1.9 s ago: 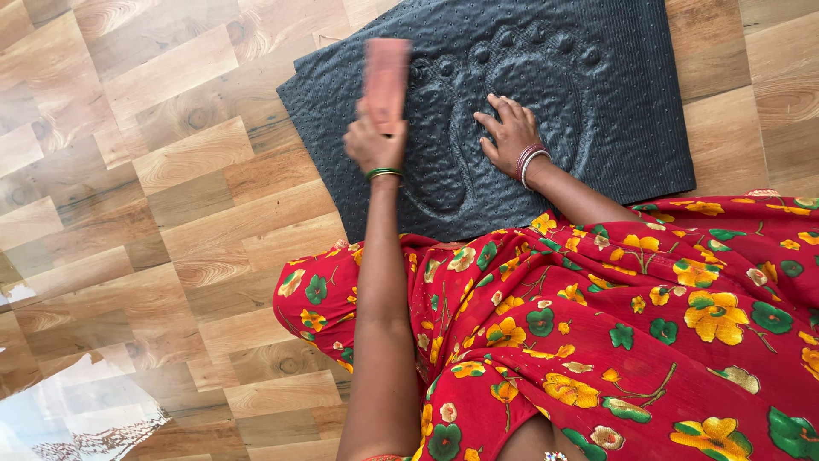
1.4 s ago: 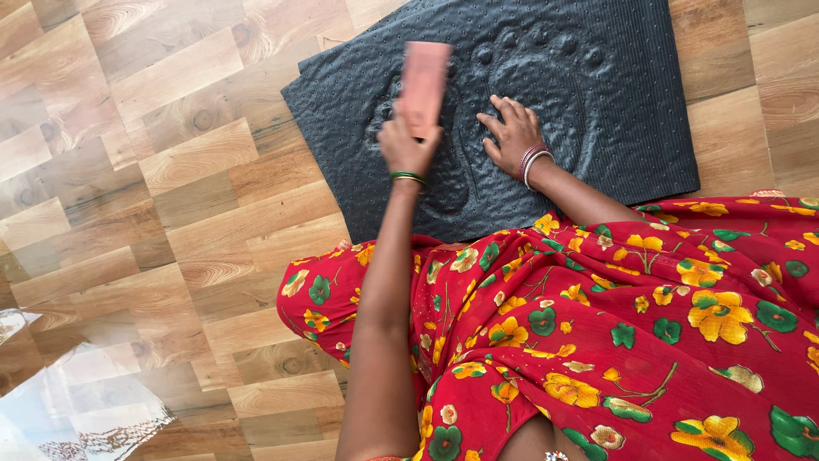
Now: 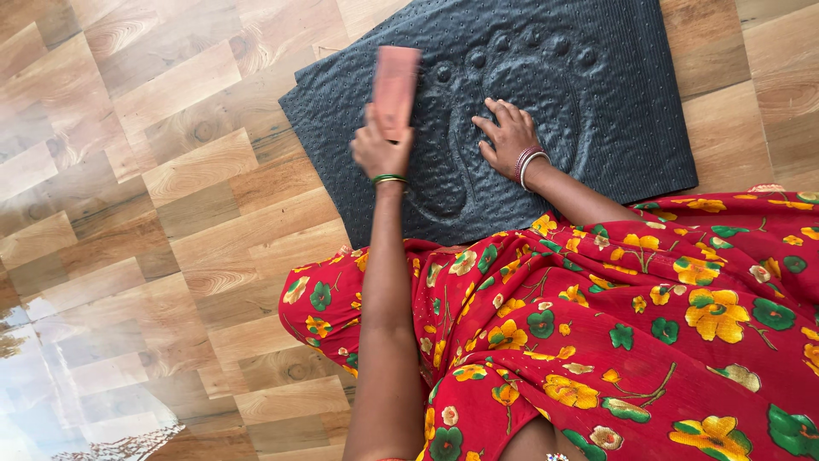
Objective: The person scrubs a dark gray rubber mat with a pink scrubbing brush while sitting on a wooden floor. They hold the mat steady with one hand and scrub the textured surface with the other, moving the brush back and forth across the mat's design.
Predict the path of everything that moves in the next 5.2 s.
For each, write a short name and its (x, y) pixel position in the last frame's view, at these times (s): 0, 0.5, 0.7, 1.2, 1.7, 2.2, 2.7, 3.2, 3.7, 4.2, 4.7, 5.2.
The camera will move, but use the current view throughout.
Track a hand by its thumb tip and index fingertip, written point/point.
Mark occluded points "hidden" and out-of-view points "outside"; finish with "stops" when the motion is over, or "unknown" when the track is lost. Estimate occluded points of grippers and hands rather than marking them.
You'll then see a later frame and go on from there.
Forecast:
pink scrubbing brush: (394, 92) (421, 98) (463, 104) (339, 104) (448, 100) (333, 108) (418, 98) (383, 95) (387, 99) (423, 99) (382, 96) (463, 112)
left hand: (408, 131)/(366, 104) (437, 138)/(395, 104) (466, 150)/(432, 106) (369, 132)/(325, 129) (455, 144)/(417, 109) (363, 135)/(324, 133) (431, 138)/(389, 111) (396, 133)/(357, 112) (411, 137)/(363, 113) (424, 145)/(390, 110) (401, 133)/(359, 114) (460, 159)/(431, 115)
right hand: (482, 144)/(476, 117) (480, 144)/(475, 117) (481, 145)/(479, 117) (482, 143)/(478, 117) (480, 144)/(476, 117) (481, 143)/(476, 116) (481, 143)/(476, 117) (481, 144)/(476, 116) (481, 143)/(476, 116) (476, 137)/(482, 100) (475, 136)/(481, 101) (483, 122)/(495, 88)

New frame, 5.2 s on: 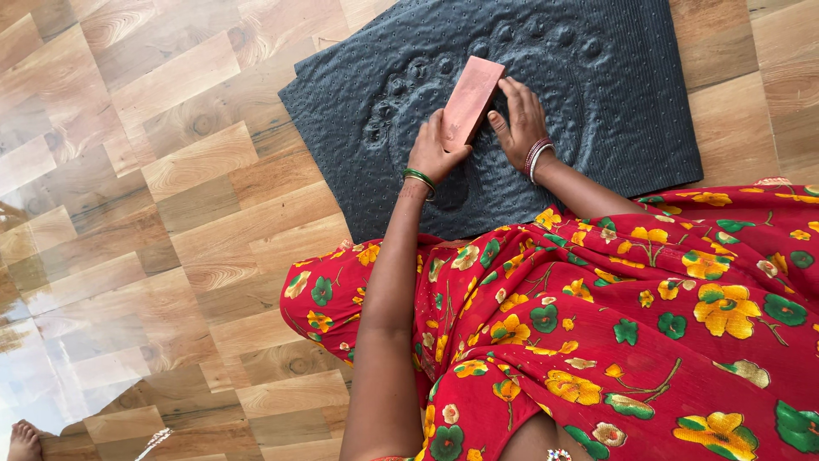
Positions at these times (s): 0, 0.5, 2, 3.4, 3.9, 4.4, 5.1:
pink scrubbing brush: (470, 102) (366, 90) (491, 94) (446, 188) (515, 78) (464, 146) (599, 30)
left hand: (466, 151)/(437, 106) (395, 122)/(346, 107) (478, 177)/(478, 135) (378, 118)/(368, 111) (386, 121)/(378, 114) (391, 122)/(378, 112) (397, 126)/(377, 114)
right hand: (491, 113)/(503, 78) (491, 113)/(498, 83) (480, 139)/(482, 90) (465, 215)/(434, 198) (514, 116)/(503, 77) (479, 177)/(452, 154) (584, 76)/(591, 26)

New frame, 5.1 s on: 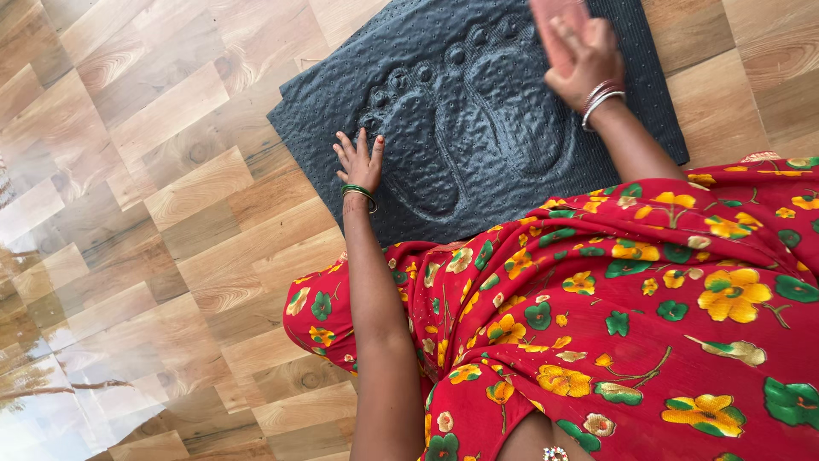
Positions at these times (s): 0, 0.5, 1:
pink scrubbing brush: (563, 28) (449, 137) (554, 34)
right hand: (555, 73)/(555, 25) (460, 167)/(431, 137) (537, 75)/(545, 25)

